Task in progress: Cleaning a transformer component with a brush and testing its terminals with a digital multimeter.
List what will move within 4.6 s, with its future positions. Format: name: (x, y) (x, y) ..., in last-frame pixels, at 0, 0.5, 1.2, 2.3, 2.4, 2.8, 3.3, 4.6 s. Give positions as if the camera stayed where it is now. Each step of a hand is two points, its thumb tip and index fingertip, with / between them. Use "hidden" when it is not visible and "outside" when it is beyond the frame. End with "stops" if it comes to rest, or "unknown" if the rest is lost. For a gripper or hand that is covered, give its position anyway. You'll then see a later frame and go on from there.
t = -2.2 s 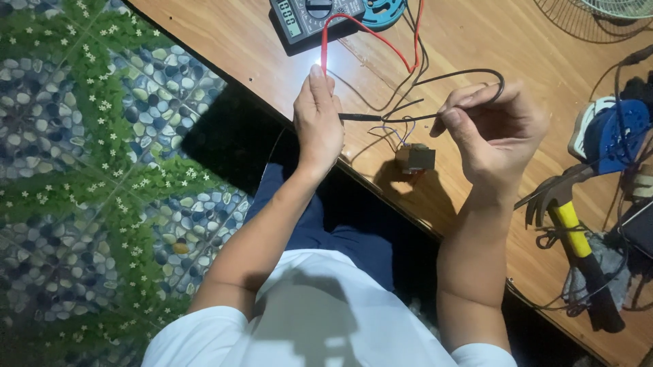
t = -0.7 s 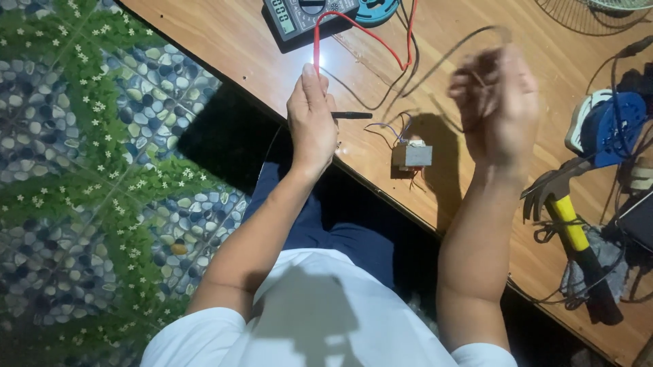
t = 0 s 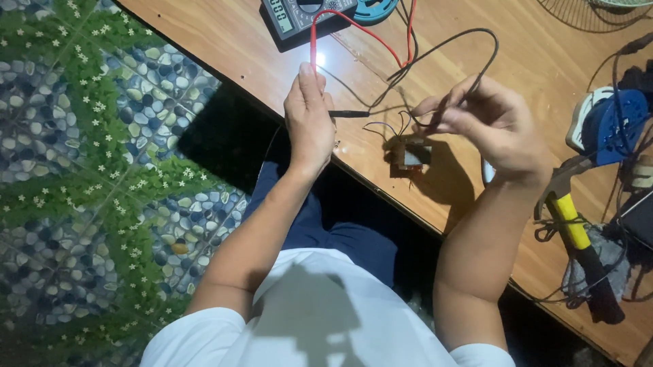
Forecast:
red multimeter probe: (313, 55) (313, 56) (313, 56) (312, 58) (313, 57) (313, 57) (313, 58) (349, 59)
black multimeter probe: (445, 114) (445, 100) (458, 96) (459, 98) (458, 98) (458, 95) (457, 89) (411, 115)
left hand: (303, 71)/(326, 71) (304, 72)/(324, 69) (304, 72)/(327, 73) (302, 74)/(322, 71) (303, 75)/(326, 72) (303, 74)/(323, 71) (303, 76)/(326, 75) (339, 76)/(362, 86)
right hand: (448, 122)/(450, 106) (448, 105)/(473, 78) (468, 93)/(495, 72) (469, 96)/(497, 73) (468, 96)/(497, 75) (466, 92)/(498, 74) (466, 86)/(498, 70) (440, 111)/(444, 103)

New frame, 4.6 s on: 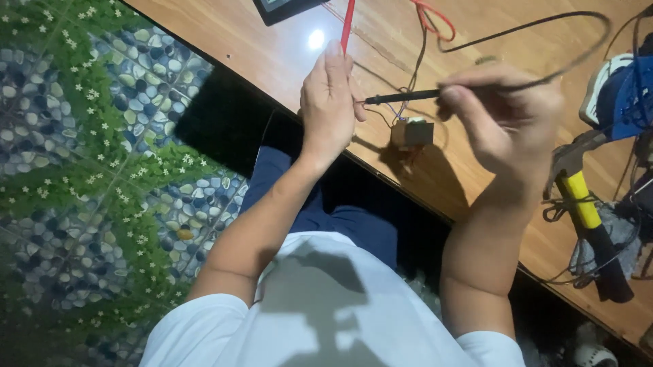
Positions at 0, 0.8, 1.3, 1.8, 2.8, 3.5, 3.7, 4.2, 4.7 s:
red multimeter probe: (346, 35) (343, 59) (379, 81) (355, 65) (293, 31) (299, 33) (307, 37) (381, 81) (398, 85)
black multimeter probe: (413, 96) (514, 134) (539, 134) (480, 110) (426, 79) (423, 79) (429, 78) (436, 73) (443, 87)
left hand: (334, 54)/(361, 65) (332, 79)/(356, 103) (366, 99)/(380, 120) (354, 88)/(366, 99) (291, 54)/(313, 65) (299, 59)/(313, 76) (304, 63)/(318, 75) (370, 97)/(368, 70) (393, 98)/(383, 96)
right hand: (444, 90)/(448, 81) (540, 123)/(540, 122) (555, 130)/(545, 127) (511, 115)/(515, 101) (434, 56)/(428, 48) (433, 64)/(434, 58) (441, 67)/(441, 58) (436, 69)/(427, 51) (435, 81)/(432, 62)

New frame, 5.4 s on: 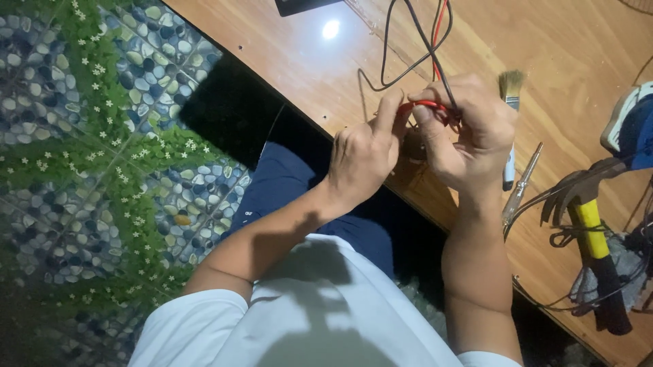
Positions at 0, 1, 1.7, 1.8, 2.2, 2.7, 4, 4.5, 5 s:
red multimeter probe: (410, 107) (340, 109) (338, 105) (339, 104) (340, 103) (342, 102) (338, 101) stops
black multimeter probe: (449, 114) (482, 78) (451, 85) (448, 85) (453, 82) (456, 87) (439, 79) stops
left hand: (388, 127)/(395, 87) (317, 98)/(343, 105) (316, 89)/(344, 99) (317, 89)/(345, 98) (318, 86)/(345, 96) (318, 86)/(345, 94) (314, 82)/(342, 93) (312, 81)/(340, 92) (312, 81)/(337, 93)
right hand: (416, 105)/(421, 100) (535, 52)/(502, 60) (479, 52)/(466, 73) (477, 51)/(463, 71) (484, 49)/(470, 72) (495, 47)/(474, 71) (480, 50)/(459, 67) (488, 48)/(463, 65) (486, 48)/(464, 62)

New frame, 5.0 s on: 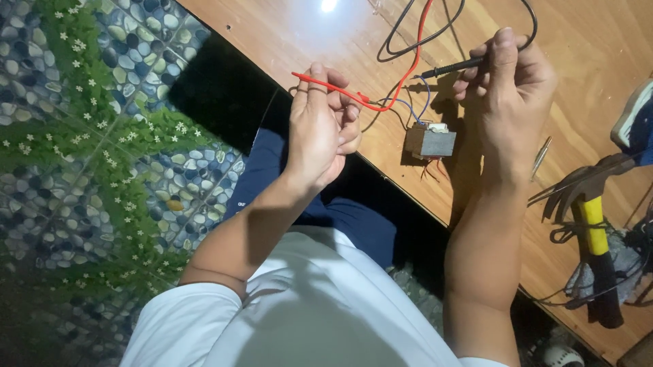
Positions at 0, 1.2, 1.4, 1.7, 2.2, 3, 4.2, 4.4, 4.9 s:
red multimeter probe: (337, 89) (339, 86) (336, 86) (336, 82) (338, 79) (336, 70) (358, 65) stops
black multimeter probe: (453, 67) (458, 72) (459, 70) (457, 65) (462, 63) (459, 48) (502, 57) (494, 52) (486, 48)
left hand: (312, 68)/(339, 81) (316, 62)/(342, 74) (313, 61)/(339, 77) (313, 51)/(335, 70) (314, 47)/(337, 66) (308, 38)/(335, 57) (330, 33)/(357, 52) (328, 34)/(354, 52) (326, 37)/(350, 53)
right hand: (508, 36)/(481, 52) (510, 44)/(485, 58) (510, 40)/(481, 55) (509, 30)/(477, 50) (516, 28)/(481, 49) (513, 13)/(481, 36) (581, 12)/(529, 36) (576, 11)/(527, 34) (566, 8)/(521, 30)

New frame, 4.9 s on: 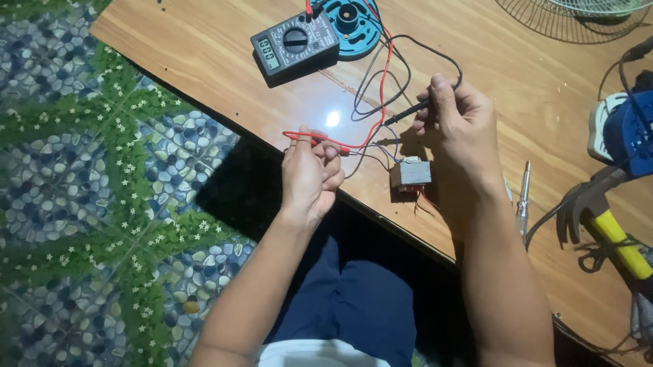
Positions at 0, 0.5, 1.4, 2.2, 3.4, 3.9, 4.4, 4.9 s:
left hand: (299, 130)/(317, 136) (301, 128)/(317, 134) (295, 130)/(324, 136) (305, 141)/(310, 144) (302, 138)/(306, 152) stops

